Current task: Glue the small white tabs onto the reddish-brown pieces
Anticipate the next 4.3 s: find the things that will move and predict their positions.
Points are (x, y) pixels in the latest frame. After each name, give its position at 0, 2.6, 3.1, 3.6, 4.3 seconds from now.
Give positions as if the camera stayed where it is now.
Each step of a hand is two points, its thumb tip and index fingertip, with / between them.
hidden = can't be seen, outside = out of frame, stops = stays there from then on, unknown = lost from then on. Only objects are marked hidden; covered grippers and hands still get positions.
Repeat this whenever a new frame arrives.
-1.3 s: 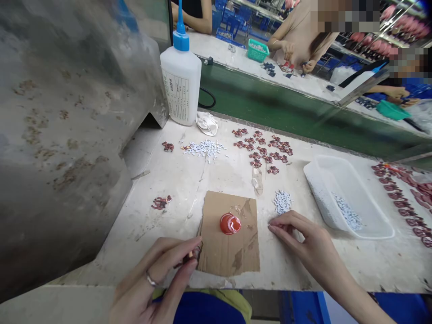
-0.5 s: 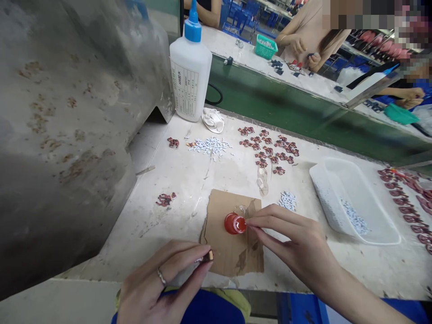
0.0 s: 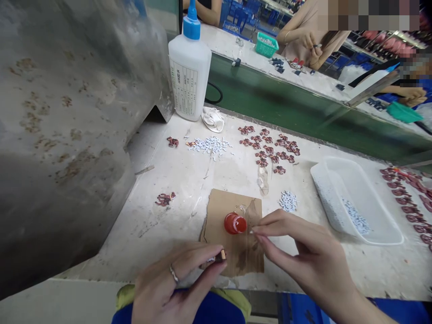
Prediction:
right hand: (261, 235)/(257, 238) (290, 226)/(277, 223) (285, 220)/(274, 217) (289, 233)/(281, 229) (281, 232)/(278, 235)

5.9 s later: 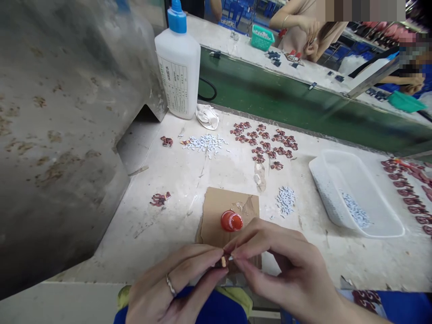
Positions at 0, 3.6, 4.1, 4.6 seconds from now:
reddish-brown piece: hidden hidden (189, 259) (213, 261)
small white tab: hidden (258, 212) (243, 221) (246, 226)
right hand: (237, 259)/(233, 267) (265, 216)/(260, 216) (252, 224)/(242, 225) (256, 230)/(247, 231)

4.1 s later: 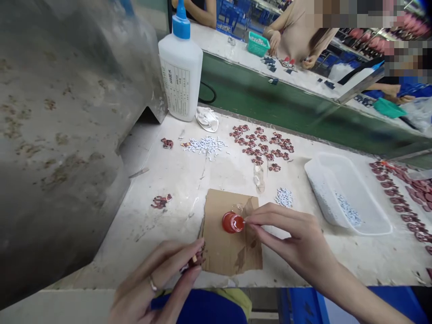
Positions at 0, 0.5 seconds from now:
reddish-brown piece: (193, 261) (217, 262)
left hand: (193, 267)/(204, 247) (217, 262)/(225, 253)

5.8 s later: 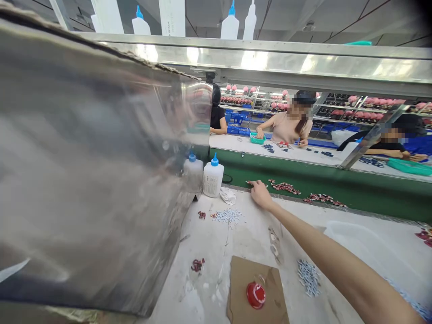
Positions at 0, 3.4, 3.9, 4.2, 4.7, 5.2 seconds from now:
small clump of reddish-brown pieces: (197, 265) (197, 265) (197, 265) (197, 265) (204, 269) (199, 291)

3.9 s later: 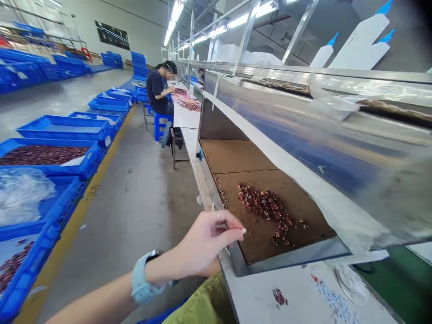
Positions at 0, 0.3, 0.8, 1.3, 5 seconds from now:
small white stick: (243, 231) (222, 282) outside outside hidden
small clump of reddish-brown pieces: (279, 297) (279, 297) (286, 297) (292, 313) hidden
left hand: (249, 228)/(242, 232) (229, 287)/(221, 295) outside outside unknown

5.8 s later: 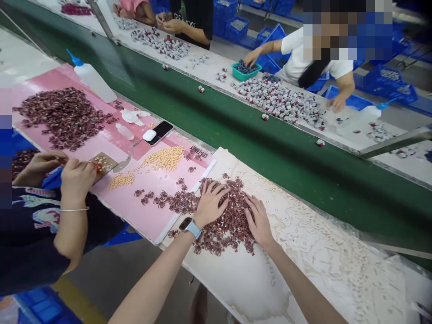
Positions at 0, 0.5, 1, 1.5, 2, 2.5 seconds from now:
heap of reddish-brown pieces: (228, 219) (224, 223) (224, 223) (228, 221) (236, 226) (271, 246)
left hand: (230, 201)/(231, 189) (209, 184)/(206, 173) (205, 217)/(197, 201) (227, 225)/(220, 210) (239, 219)/(237, 210) (284, 240)/(280, 231)
right hand: (247, 210)/(244, 199) (223, 188)/(222, 177) (250, 211)/(250, 196) (240, 219)/(239, 208) (245, 214)/(240, 209) (291, 237)/(283, 230)

